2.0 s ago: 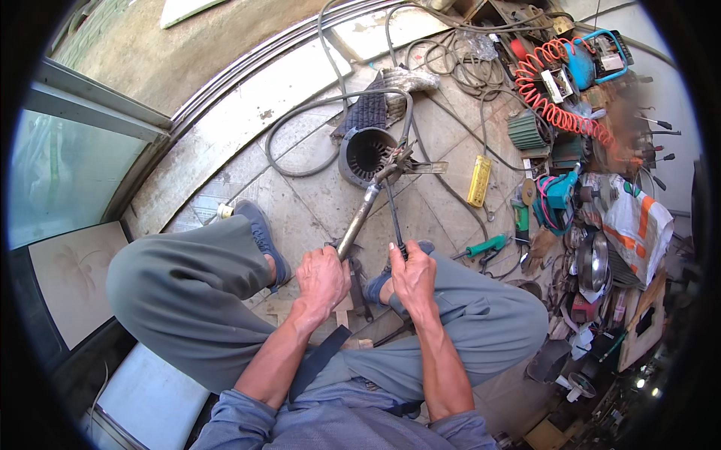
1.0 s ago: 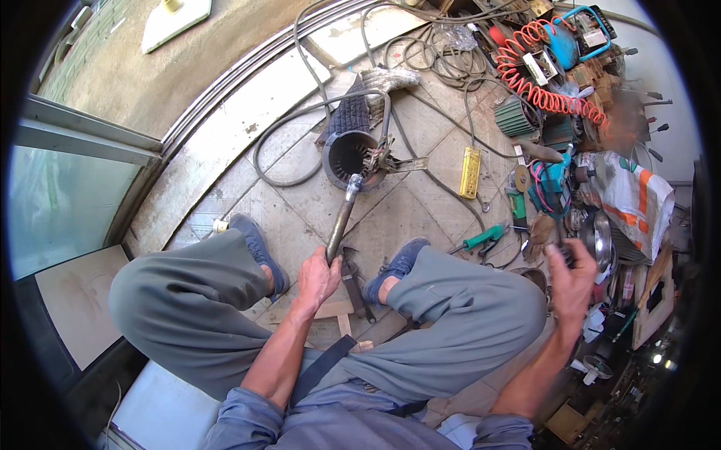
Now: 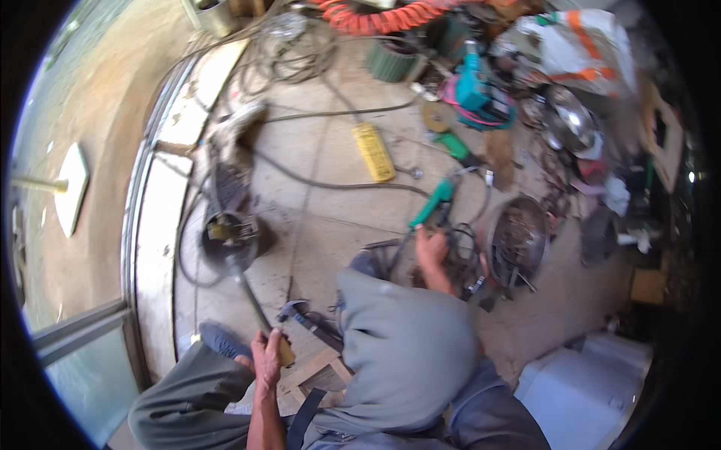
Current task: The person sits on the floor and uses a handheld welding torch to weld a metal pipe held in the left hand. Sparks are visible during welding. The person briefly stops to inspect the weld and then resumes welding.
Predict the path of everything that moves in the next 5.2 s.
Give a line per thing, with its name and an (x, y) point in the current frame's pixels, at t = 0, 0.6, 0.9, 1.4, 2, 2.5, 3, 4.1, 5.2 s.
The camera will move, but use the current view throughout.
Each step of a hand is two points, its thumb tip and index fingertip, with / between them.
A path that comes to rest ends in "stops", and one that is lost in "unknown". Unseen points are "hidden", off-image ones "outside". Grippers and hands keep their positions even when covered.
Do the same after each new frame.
metal pipe: (258, 312) (264, 301) (269, 287) (271, 284) stops
green-handled welding electrode holder: (435, 202) (450, 189) (459, 142) (210, 394) (239, 336) (237, 336) stops
left hand: (276, 329)/(280, 335) (279, 322)/(287, 329) (284, 307)/(287, 316) (286, 305)/(286, 310) (288, 309)/(287, 313) stops
right hand: (418, 225)/(435, 230) (445, 205)/(450, 209) (473, 173)/(478, 167) (305, 328)/(305, 325) (295, 313)/(301, 310) (290, 315)/(295, 313) stops

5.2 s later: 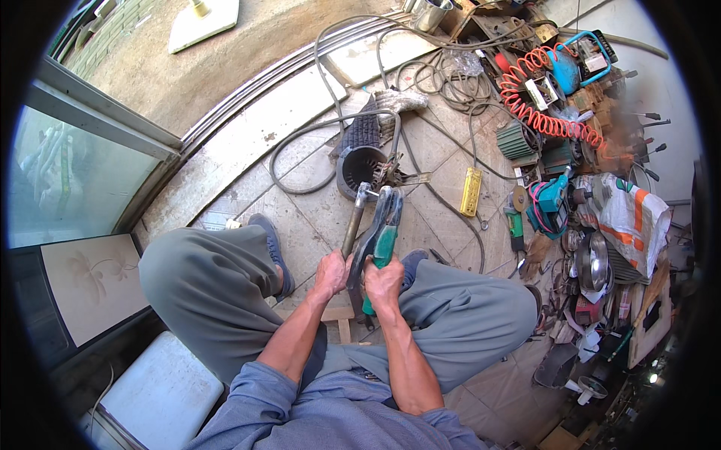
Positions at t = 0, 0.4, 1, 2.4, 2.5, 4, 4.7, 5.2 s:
metal pipe: (353, 229) (352, 230) (351, 234) (347, 245) stops

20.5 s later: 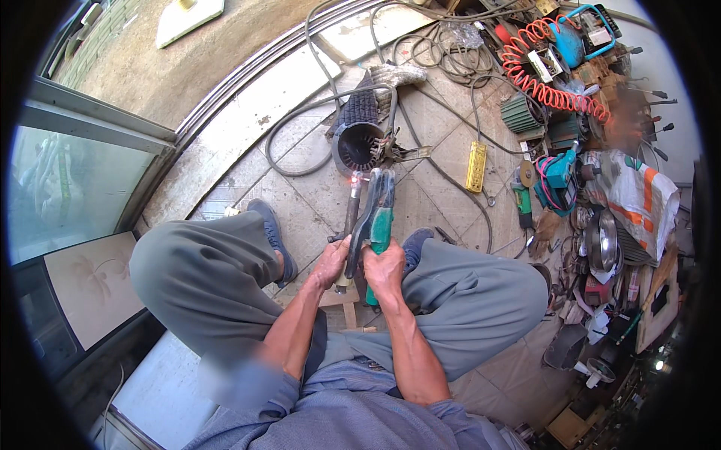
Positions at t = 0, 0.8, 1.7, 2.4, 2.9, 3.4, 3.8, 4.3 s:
metal pipe: (350, 220) (350, 221) (349, 222) (350, 221) (349, 221) (348, 223) (345, 239) (351, 223)

